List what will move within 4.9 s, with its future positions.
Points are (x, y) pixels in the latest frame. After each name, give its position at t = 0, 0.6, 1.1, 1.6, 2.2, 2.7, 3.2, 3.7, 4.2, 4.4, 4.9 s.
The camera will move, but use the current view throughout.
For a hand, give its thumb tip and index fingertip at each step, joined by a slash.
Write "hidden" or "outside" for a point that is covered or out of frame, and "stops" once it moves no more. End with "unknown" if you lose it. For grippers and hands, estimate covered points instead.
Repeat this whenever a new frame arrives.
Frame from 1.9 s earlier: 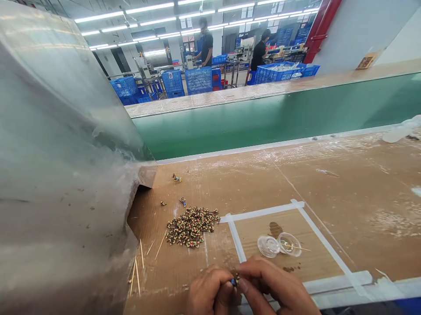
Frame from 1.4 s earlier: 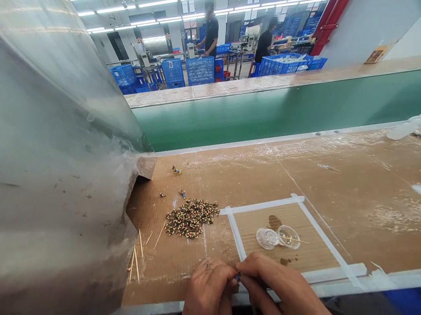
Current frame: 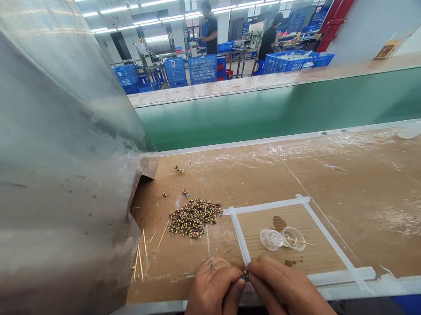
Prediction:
small blue figurine body: (243, 277) (245, 278) (246, 280) (246, 282) (247, 280) (247, 280) (245, 279) (245, 287) (245, 283) stops
small black and gold figurine head: hidden (246, 273) (248, 275) (248, 277) (249, 275) (248, 275) (250, 276) (252, 286) (250, 282) stops
left hand: (241, 284)/(244, 285) (240, 281)/(244, 290) (242, 282)/(247, 289) (241, 282)/(246, 290) (234, 279)/(248, 289) (234, 279)/(246, 290) (242, 282)/(246, 289) (244, 294)/(245, 299) (245, 287)/(245, 295) (244, 285)/(245, 295) (242, 282)/(243, 293)

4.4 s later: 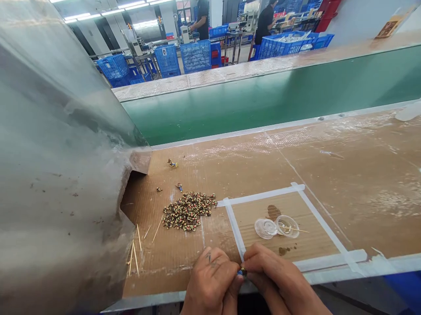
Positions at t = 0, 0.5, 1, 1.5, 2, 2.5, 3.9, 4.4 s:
small black and gold figurine head: (244, 272) (243, 271) (243, 275) (242, 263) (242, 266) (244, 268) stops
right hand: (251, 272)/(245, 285) (250, 271)/(246, 285) (250, 272)/(245, 283) (251, 273)/(240, 279) (254, 270)/(241, 276) (250, 284)/(241, 271) (248, 280)/(242, 279) (249, 279)/(243, 280)

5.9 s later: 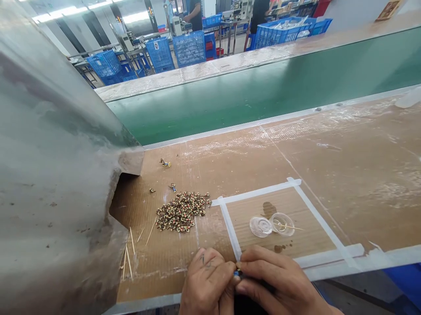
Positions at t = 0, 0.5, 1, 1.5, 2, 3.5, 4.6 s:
left hand: (227, 275)/(234, 287) (228, 274)/(234, 284) (229, 276)/(231, 283) (229, 275)/(232, 280) (228, 274)/(233, 279) (228, 275)/(232, 277) (227, 272)/(234, 275)
right hand: (242, 287)/(236, 285) (241, 283)/(235, 282) (241, 287)/(233, 282) (240, 285)/(233, 279) (242, 288)/(233, 280) (241, 286)/(233, 278) (241, 281)/(235, 269)

